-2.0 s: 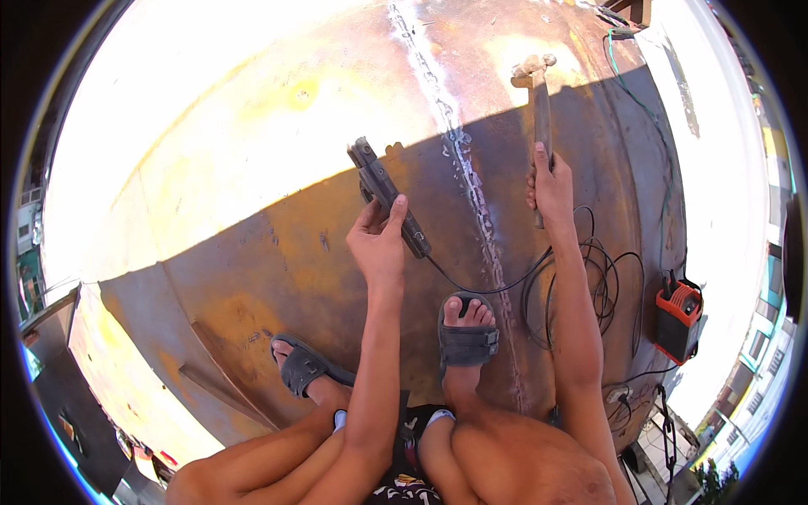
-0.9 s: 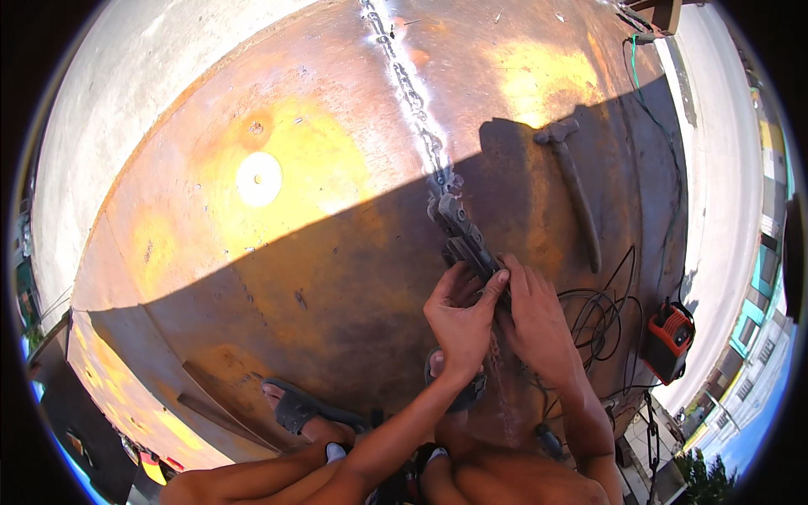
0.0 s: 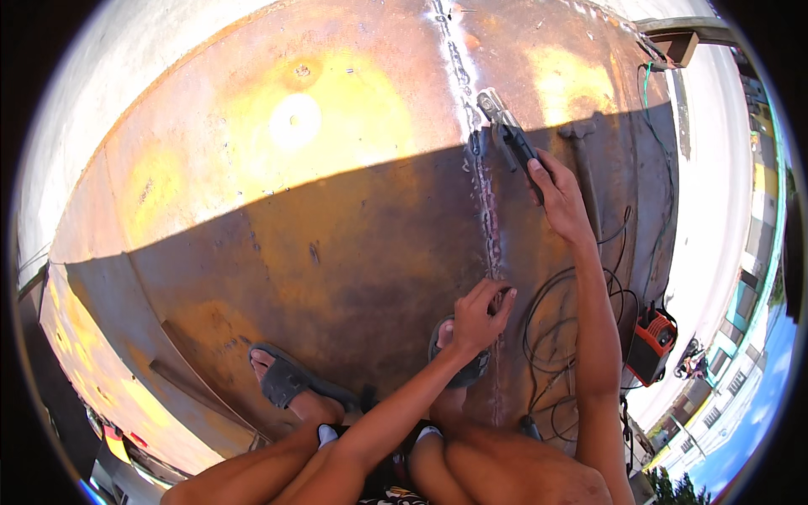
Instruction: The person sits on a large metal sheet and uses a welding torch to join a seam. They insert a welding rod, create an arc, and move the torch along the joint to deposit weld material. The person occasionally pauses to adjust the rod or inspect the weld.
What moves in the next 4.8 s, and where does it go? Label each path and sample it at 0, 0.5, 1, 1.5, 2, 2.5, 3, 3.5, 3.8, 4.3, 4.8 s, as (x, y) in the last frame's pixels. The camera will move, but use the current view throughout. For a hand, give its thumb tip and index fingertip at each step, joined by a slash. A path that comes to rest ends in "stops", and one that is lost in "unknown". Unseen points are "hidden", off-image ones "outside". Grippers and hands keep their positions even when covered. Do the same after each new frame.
right hand: (530, 160)/(521, 155) (525, 155)/(523, 140) (524, 153)/(524, 139) (524, 152)/(525, 138) (532, 155)/(529, 139) (517, 165)/(523, 140) (511, 163)/(516, 140) (517, 155)/(518, 140) stops

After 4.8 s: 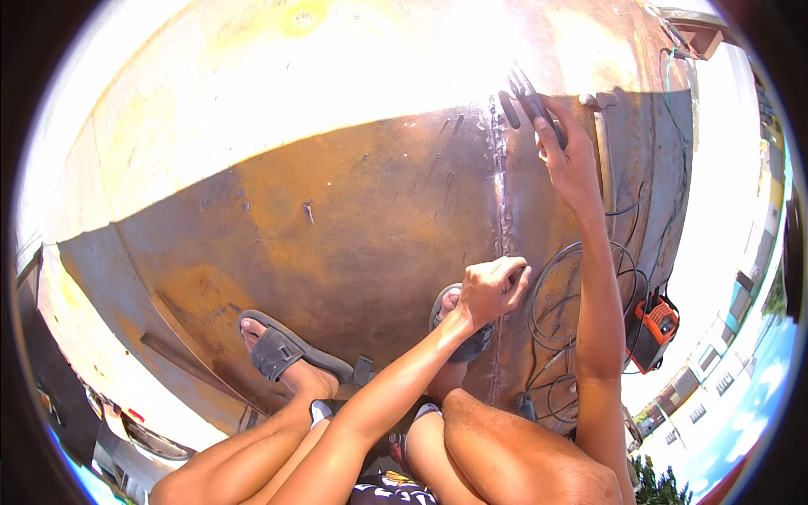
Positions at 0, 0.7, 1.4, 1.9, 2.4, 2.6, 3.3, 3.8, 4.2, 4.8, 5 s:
black electrode holder: (532, 105) (544, 180) (489, 185) (336, 68) (344, 111) (347, 143) (409, 171) (390, 138) (388, 138) (430, 174) (449, 191)
welding rod: hidden hidden hidden hidden hidden hidden (582, 358) (572, 338) (607, 341) (725, 344) (739, 295)
left hand: (526, 269)/(524, 263) (514, 215)/(496, 190) (514, 184)/(497, 170) (360, 65)/(355, 80) (390, 111)/(348, 117) (394, 142)/(356, 142) (452, 168)/(434, 149) (434, 111)/(425, 107) (435, 111)/(426, 115) (477, 169)/(475, 157) (497, 195)/(488, 185)
right hand: (540, 117)/(541, 103) (533, 213)/(558, 190) (497, 259)/(519, 213) (554, 345)/(601, 280) (608, 199)/(620, 187) (598, 196)/(612, 184) (650, 299)/(653, 295) (570, 344)/(575, 344) (558, 360)/(559, 354) (699, 315)/(720, 300) (682, 262)/(697, 243)

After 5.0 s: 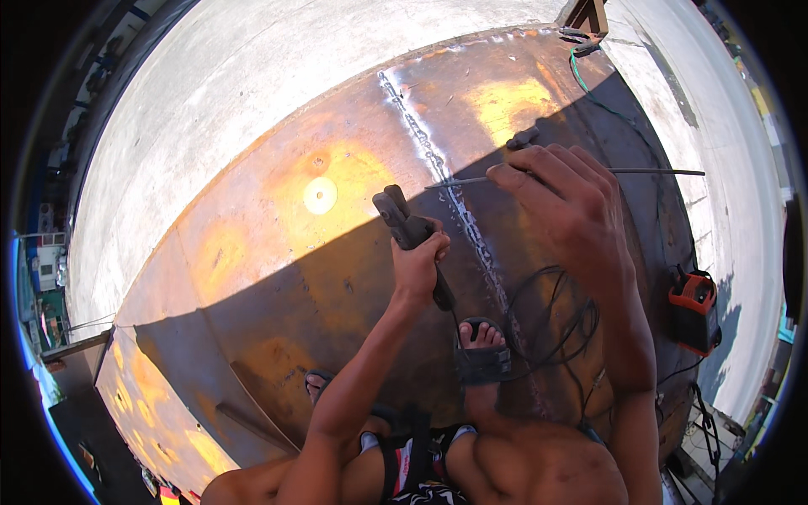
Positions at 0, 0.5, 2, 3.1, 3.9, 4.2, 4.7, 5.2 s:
black electrode holder: (413, 240) (425, 245) (526, 311) (519, 292) (576, 370) (597, 399) (630, 353) (615, 329)
welding rod: (568, 172) (537, 157) (450, 202) (443, 215) (526, 215) (564, 256) (577, 260) (567, 222)
coiled black welding cable: (553, 316) (553, 316) (553, 316) (553, 316) (553, 316) (553, 316) (553, 316) (586, 320)
left hand: (443, 233)/(436, 229) (455, 242)/(447, 239) (403, 165)/(434, 166) (383, 175)/(400, 175) (511, 177)/(529, 186) (550, 212)/(564, 224) (575, 253)/(575, 256) (551, 293)/(540, 265)
right hand: (520, 193)/(504, 174) (469, 201)/(457, 187) (511, 337)/(515, 313) (485, 329)/(514, 296) (525, 404)/(598, 372) (546, 431)/(614, 404) (597, 388)/(631, 346) (582, 364)/(617, 321)

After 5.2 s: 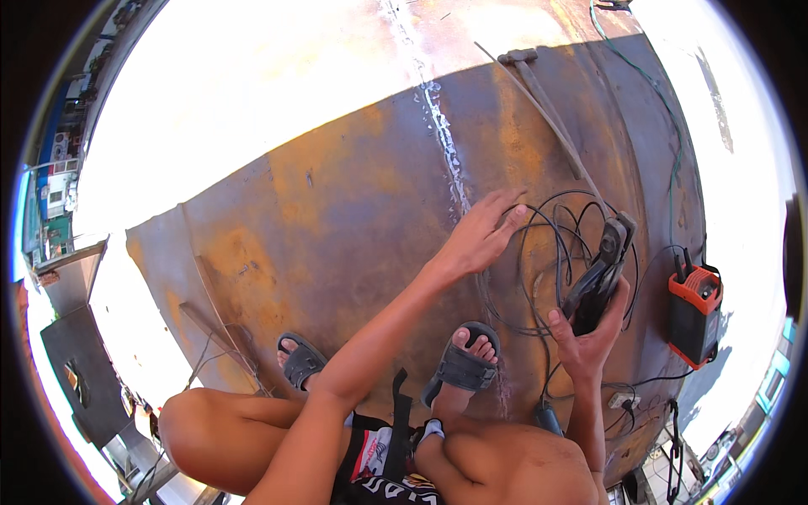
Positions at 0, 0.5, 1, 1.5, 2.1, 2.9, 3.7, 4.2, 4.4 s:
black electrode holder: (598, 275) (563, 221) (503, 229) (498, 219) (495, 215) (500, 216) (496, 200) (499, 208) (500, 211)
welding rod: (548, 120) (492, 94) (461, 134) (460, 134) (459, 131) stops
coiled black welding cable: (559, 246) (547, 319) (575, 301) stops
left hand: (525, 211)/(520, 184) (541, 346)/(545, 333) (482, 226)/(487, 212) (480, 217)/(497, 215) (475, 212)/(493, 214) (479, 218)/(493, 215) (473, 227)/(486, 224) (476, 236)/(486, 221) (475, 239)/(481, 225)
right hand: (548, 308)/(603, 268) (514, 259)/(586, 203) (466, 260)/(527, 206) (465, 251)/(524, 202) (459, 246)/(520, 197) (469, 246)/(521, 208) (460, 231)/(504, 193) (462, 239)/(506, 202) (462, 242)/(507, 204)

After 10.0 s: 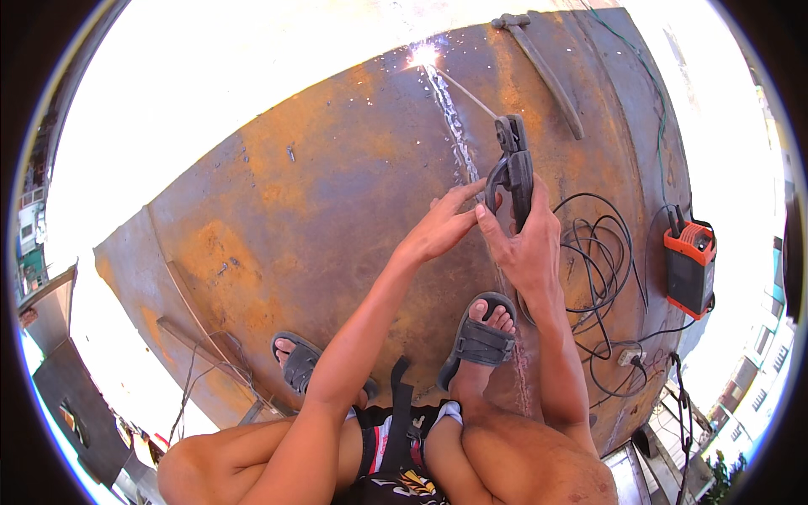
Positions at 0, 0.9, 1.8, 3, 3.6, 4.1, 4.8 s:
black electrode holder: (516, 170) (516, 170) (515, 169) (514, 166) (512, 165) (526, 177) (665, 119)
welding rod: (466, 92) (464, 92) (464, 87) (464, 90) (461, 87) (475, 88) (616, 2)
left hand: (483, 208)/(483, 192) (485, 207)/(484, 184) (485, 206)/(484, 184) (486, 203)/(489, 186) (481, 204)/(478, 183) (490, 209)/(487, 187) (359, 203)/(332, 148)
right hand: (481, 208)/(514, 175) (480, 207)/(516, 175) (479, 206)/(517, 173) (477, 203)/(518, 170) (475, 203)/(515, 169) (487, 209)/(524, 178) (644, 130)/(641, 127)

